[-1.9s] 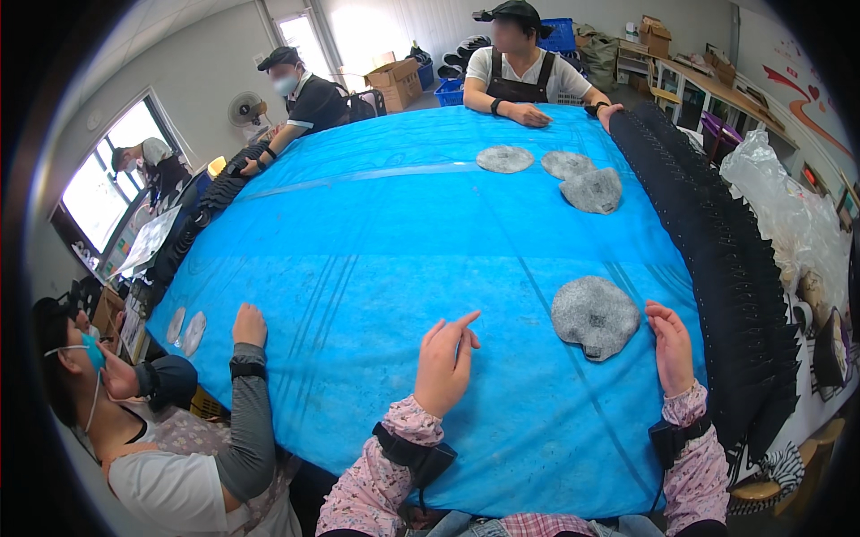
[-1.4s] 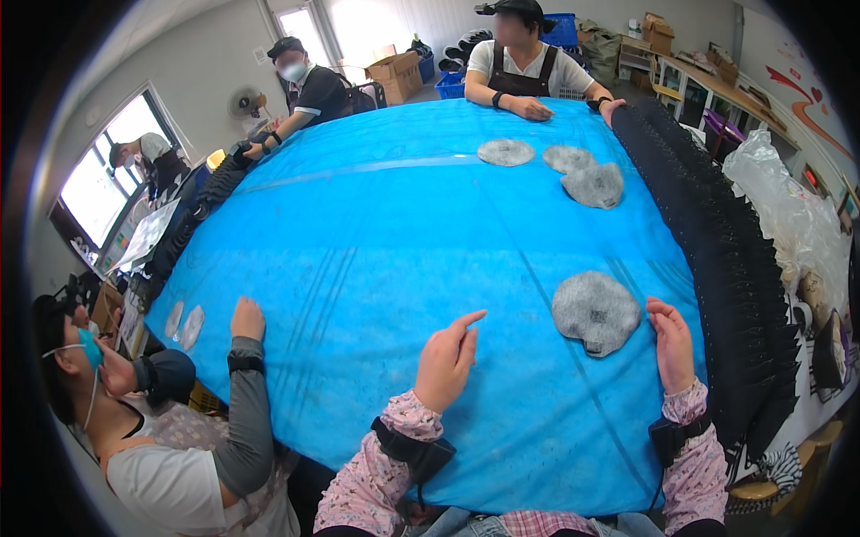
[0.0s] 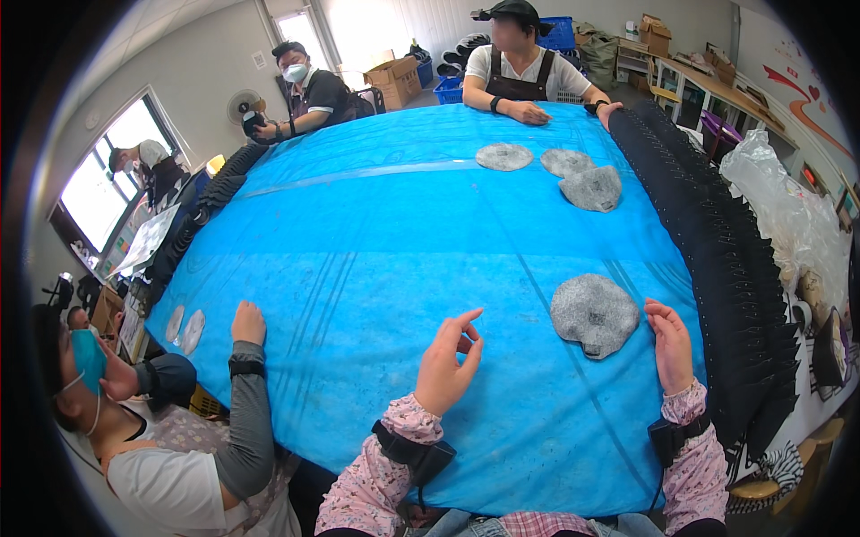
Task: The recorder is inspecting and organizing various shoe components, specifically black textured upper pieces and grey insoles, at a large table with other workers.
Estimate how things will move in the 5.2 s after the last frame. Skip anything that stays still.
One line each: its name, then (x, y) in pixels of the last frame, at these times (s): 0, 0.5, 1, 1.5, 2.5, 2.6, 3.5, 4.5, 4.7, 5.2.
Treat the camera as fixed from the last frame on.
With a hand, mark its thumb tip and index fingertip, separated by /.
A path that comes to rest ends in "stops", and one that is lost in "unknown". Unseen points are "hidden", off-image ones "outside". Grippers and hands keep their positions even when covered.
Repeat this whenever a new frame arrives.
left hand: (479, 340)/(480, 310) (474, 339)/(475, 309) (469, 344)/(477, 320) (478, 349)/(484, 324) (473, 350)/(488, 340) (472, 350)/(486, 341) (485, 347)/(489, 326) (715, 308)/(702, 268) (712, 262)/(689, 234) (732, 271)/(709, 264)

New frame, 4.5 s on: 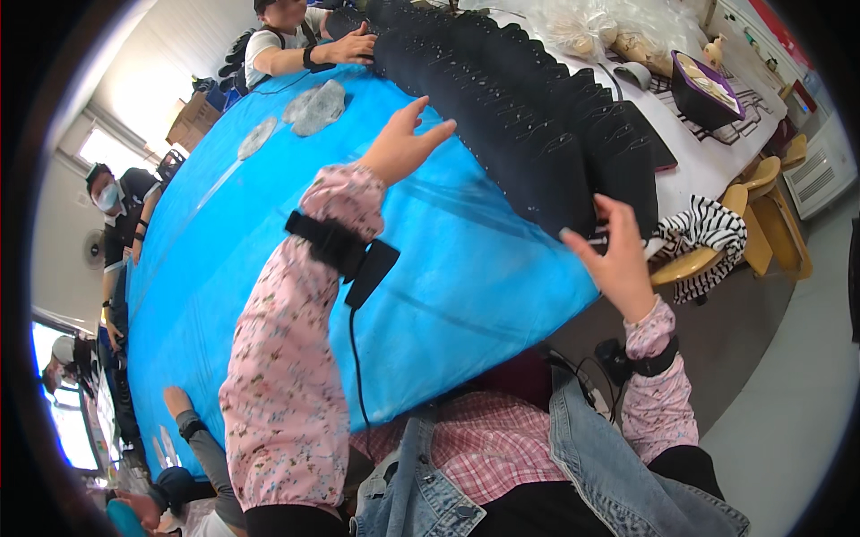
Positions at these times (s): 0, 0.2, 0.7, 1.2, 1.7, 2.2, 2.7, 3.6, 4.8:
stack of black shoe uppers: (521, 164) (521, 164) (521, 164) (519, 161) (500, 174) (485, 180) (499, 222) (452, 233) (244, 358)
left hand: (450, 123)/(428, 99) (443, 86)/(419, 80) (464, 78)/(454, 89) (468, 101)/(445, 114) (437, 177)/(442, 165) (431, 200)/(434, 178) (430, 239)/(437, 221) (371, 228)/(404, 213) (214, 400)/(225, 372)
right hand: (571, 229)/(605, 193) (549, 234)/(588, 176) (548, 235)/(587, 160) (550, 235)/(585, 158) (555, 236)/(553, 169) (544, 243)/(544, 174) (561, 287)/(561, 198) (543, 297)/(538, 203) (299, 341)/(235, 299)

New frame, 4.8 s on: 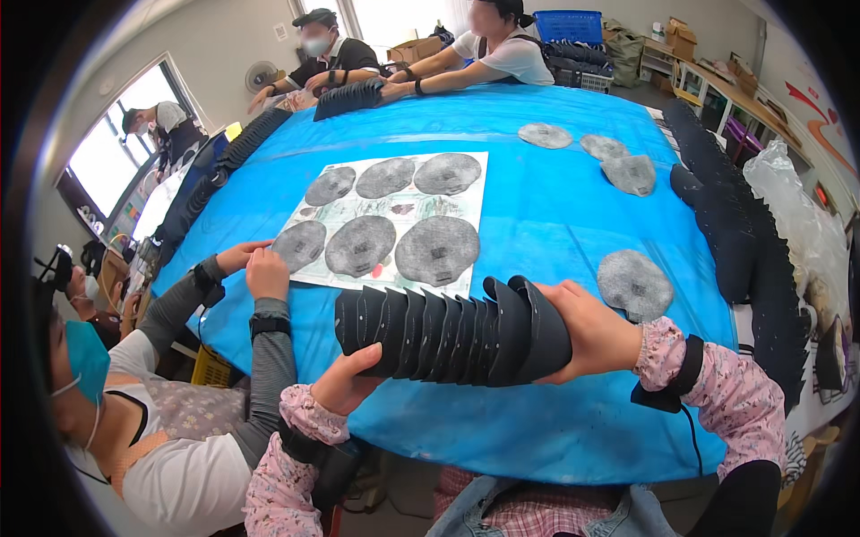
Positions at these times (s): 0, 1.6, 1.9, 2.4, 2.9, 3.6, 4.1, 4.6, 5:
stack of black shoe uppers: (450, 333) (452, 385) (450, 387) (441, 344) (374, 319) (300, 296) (258, 254) (263, 241) (238, 255)
left hand: (377, 345)/(403, 321) (405, 418)/(400, 384) (414, 426)/(407, 388) (400, 388)/(388, 340) (332, 358)/(325, 320) (261, 312)/(260, 284) (221, 277)/(230, 264) (218, 268)/(227, 257) (198, 276)/(212, 267)
right hand: (546, 371)/(526, 284) (539, 427)/(536, 362) (539, 426)/(533, 359) (552, 402)/(545, 308) (490, 363)/(468, 273) (388, 340)/(360, 263) (332, 290)/(314, 220) (329, 269)/(318, 205) (301, 271)/(302, 211)

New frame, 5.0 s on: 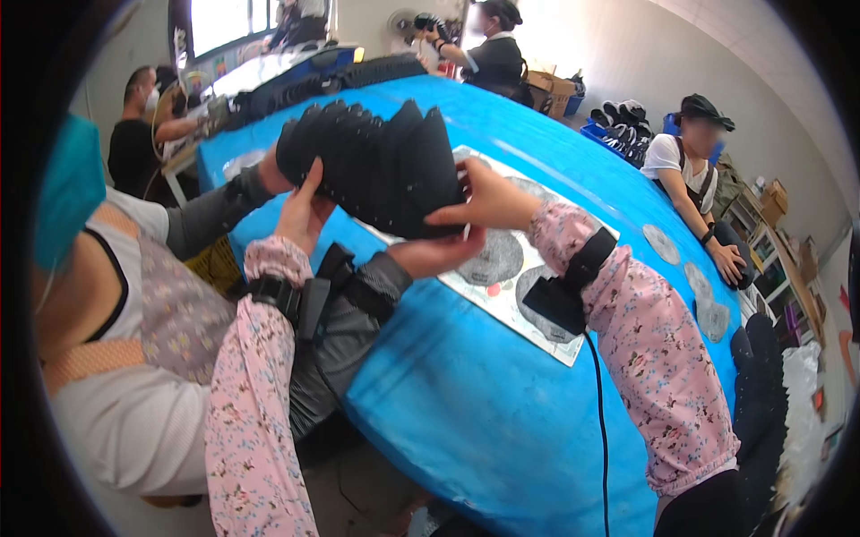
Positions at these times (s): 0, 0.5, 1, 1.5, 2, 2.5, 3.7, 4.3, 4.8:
stack of black shoe uppers: (372, 168) (355, 165) hidden hidden hidden hidden hidden hidden hidden
long stack of black shoe uppers: (766, 450) (766, 450) (766, 450) (766, 450) (765, 489) (764, 473) (752, 477) (763, 476) (773, 475)
left hand: (318, 160)/(329, 161) (307, 165)/(319, 160) (410, 96)/(419, 85) (756, 345)/(747, 332) (752, 437)/(753, 397) (761, 401)/(758, 370) (739, 438)/(723, 410) (737, 440)/(733, 429) (736, 414)/(727, 396)
right hand: (434, 219)/(452, 170) (403, 199)/(432, 162) (559, 336)/(583, 257) (750, 464)/(764, 444) (700, 530)/(733, 515) (694, 533)/(721, 506) outside/(716, 517) outside/(727, 515) outside/(728, 495)

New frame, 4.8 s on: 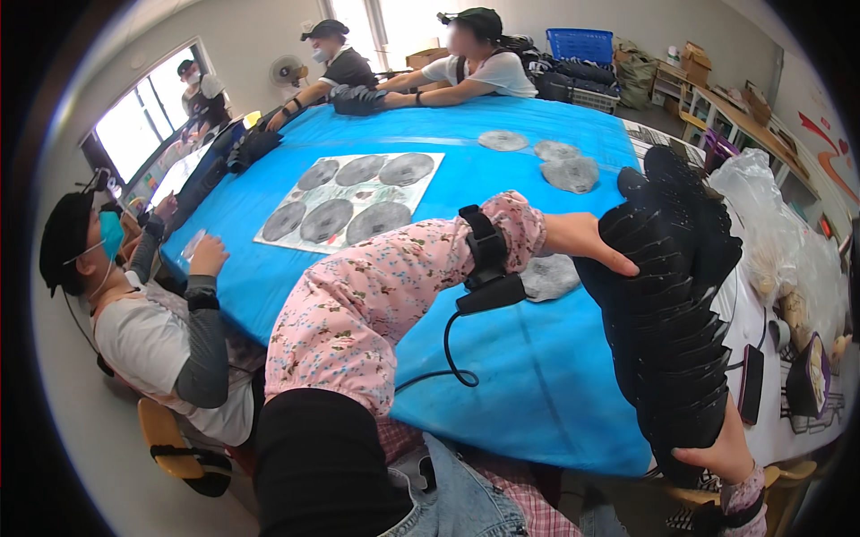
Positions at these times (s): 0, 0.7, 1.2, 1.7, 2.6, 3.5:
long stack of black shoe uppers: (665, 336) (390, 266) (317, 277) (321, 283) (326, 297) (306, 294)
left hand: (634, 272)/(633, 257) (335, 221)/(355, 199) (260, 261)/(273, 252) (235, 298)/(236, 304) (250, 268)/(258, 278) (245, 268)/(258, 275)
right hand: (678, 449)/(704, 377) (476, 355)/(469, 269) (349, 310)/(343, 270) (257, 173)/(255, 144) (233, 192)/(254, 103) (340, 327)/(333, 273)

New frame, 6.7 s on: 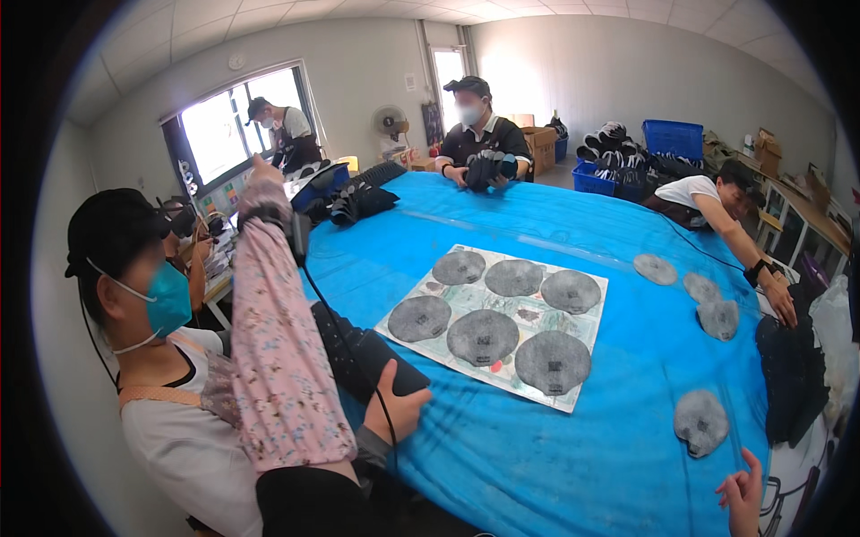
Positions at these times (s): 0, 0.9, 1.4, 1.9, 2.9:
short stack of black shoe uppers: (781, 383) (781, 383) (759, 378) (765, 386) (777, 410)
stack of black shoe uppers: (809, 376) (809, 376) (809, 376) (810, 360) (800, 337)
left hand: (239, 164)/(219, 148) (772, 357)/(774, 330) (753, 313)/(734, 306) (780, 330)/(772, 334) (779, 390)/(778, 375)
right hand: (726, 485)/(732, 461) (804, 454)/(817, 430) (765, 422)/(789, 404) (790, 405)/(808, 387) (785, 370)/(785, 372)

